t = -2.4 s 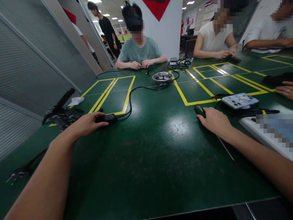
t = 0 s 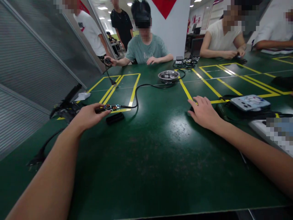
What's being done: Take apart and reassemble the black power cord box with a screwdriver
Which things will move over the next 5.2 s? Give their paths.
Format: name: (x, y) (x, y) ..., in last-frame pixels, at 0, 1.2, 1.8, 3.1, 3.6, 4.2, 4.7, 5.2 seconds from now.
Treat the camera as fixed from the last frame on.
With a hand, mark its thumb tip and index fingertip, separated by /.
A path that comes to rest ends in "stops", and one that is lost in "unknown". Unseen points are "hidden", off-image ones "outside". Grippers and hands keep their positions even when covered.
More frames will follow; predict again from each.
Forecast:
black plastic box cover: (192, 107) (200, 110) stops
black plastic box base: (115, 119) (168, 115) (173, 135) stops
black power cord with circuit board: (112, 108) (125, 105) (164, 119) (180, 130) stops
left hand: (112, 112)/(106, 108) (124, 110)/(119, 103) (158, 127)/(157, 116) (169, 142)/(170, 130) (163, 135)/(164, 128) (160, 133)/(160, 132) stops
right hand: (188, 112)/(187, 102) (171, 121)/(169, 120) (180, 142)/(176, 140) (188, 133)/(184, 129) (188, 132)/(185, 129) (188, 133)/(185, 130) stops

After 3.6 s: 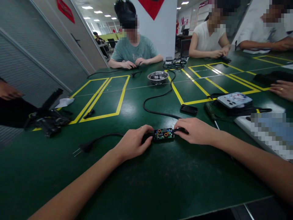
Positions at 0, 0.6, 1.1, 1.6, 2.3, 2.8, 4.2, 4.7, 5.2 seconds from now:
black plastic box cover: (189, 110) (189, 110) (189, 110) (189, 110) (187, 111) (189, 110) (177, 122) (175, 123) (173, 123)
left hand: (152, 139)/(154, 132) (149, 138)/(150, 136) (149, 138)/(151, 136) (149, 138)/(152, 136) (148, 140)/(149, 138) stops
right hand: (177, 134)/(175, 131) (177, 134)/(175, 132) (178, 134)/(175, 133) (178, 135)/(174, 134) (191, 115)/(185, 111) (190, 114)/(188, 103) (179, 131)/(172, 116) (177, 130)/(170, 113) (176, 133)/(167, 111)

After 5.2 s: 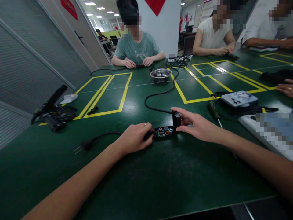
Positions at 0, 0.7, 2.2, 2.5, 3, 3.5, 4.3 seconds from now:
black plastic box cover: (176, 120) (163, 129) (164, 127) (167, 128) stops
green-handled screwdriver: (218, 119) (218, 119) (218, 119) (218, 119) (219, 122) (212, 123) (225, 93)
left hand: (151, 136)/(152, 134) (152, 137)/(151, 134) (160, 138)/(167, 126) (159, 139)/(166, 129) stops
right hand: (178, 130)/(170, 109) (170, 136)/(163, 127) (173, 136)/(166, 123) (197, 106)/(202, 102) (200, 108)/(209, 106) (196, 107)/(202, 109) (228, 86)/(227, 88)

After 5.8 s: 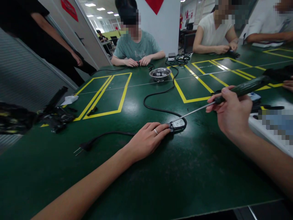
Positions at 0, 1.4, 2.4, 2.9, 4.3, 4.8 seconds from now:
black power cord with circuit board: (170, 130) (165, 131) stops
green-handled screwdriver: (219, 101) (214, 102) (213, 102) (211, 99) (211, 100) (214, 103)
left hand: (163, 137)/(171, 130) (162, 137)/(166, 127) (162, 137)/(165, 125) (162, 137)/(165, 125) (161, 137)/(161, 126) (162, 137)/(161, 126)
right hand: (224, 88)/(225, 88) (221, 89)/(220, 88) (222, 88)/(220, 90) (220, 89)/(220, 89) (229, 89)/(220, 84) (224, 86)/(222, 91)

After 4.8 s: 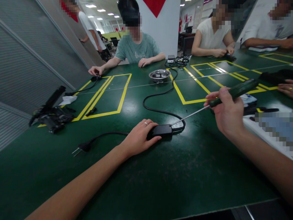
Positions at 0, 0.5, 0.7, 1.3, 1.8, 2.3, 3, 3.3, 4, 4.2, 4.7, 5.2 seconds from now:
left hand: (161, 138)/(160, 127) (160, 138)/(160, 127) (161, 138)/(161, 127) (161, 138)/(161, 127) (160, 138)/(161, 126) (161, 138)/(160, 126) (160, 138)/(161, 124) (160, 138)/(165, 127) (160, 139)/(167, 127) stops
right hand: (221, 89)/(219, 93) (221, 94)/(222, 90) (222, 94)/(222, 91) (220, 93)/(220, 92) (222, 92)/(221, 91) (221, 90)/(219, 95) (218, 92)/(218, 95) (220, 92)/(219, 90) (220, 93)/(225, 88) (219, 96)/(222, 87) (215, 91)/(216, 93) (215, 91)/(215, 97)

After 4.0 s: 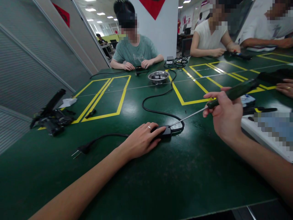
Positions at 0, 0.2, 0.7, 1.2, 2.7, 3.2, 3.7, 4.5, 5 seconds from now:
green-handled screwdriver: (210, 106) (209, 104) (209, 104) (208, 105) (210, 100) (198, 108) (198, 108) (198, 110) (197, 111)
left hand: (159, 140)/(166, 128) (159, 140)/(168, 127) (161, 139)/(168, 127) (161, 139)/(168, 128) (155, 140)/(157, 126) (154, 139)/(157, 128) (155, 139)/(157, 128) (155, 138)/(158, 133) (156, 138)/(158, 130)
right hand: (217, 94)/(222, 89) (216, 97)/(219, 88) (213, 92)/(214, 94) (213, 92)/(213, 98) (220, 88)/(217, 91) (203, 98)/(201, 101) (202, 98)/(201, 101) (203, 99)/(200, 101) (201, 103)/(203, 97)

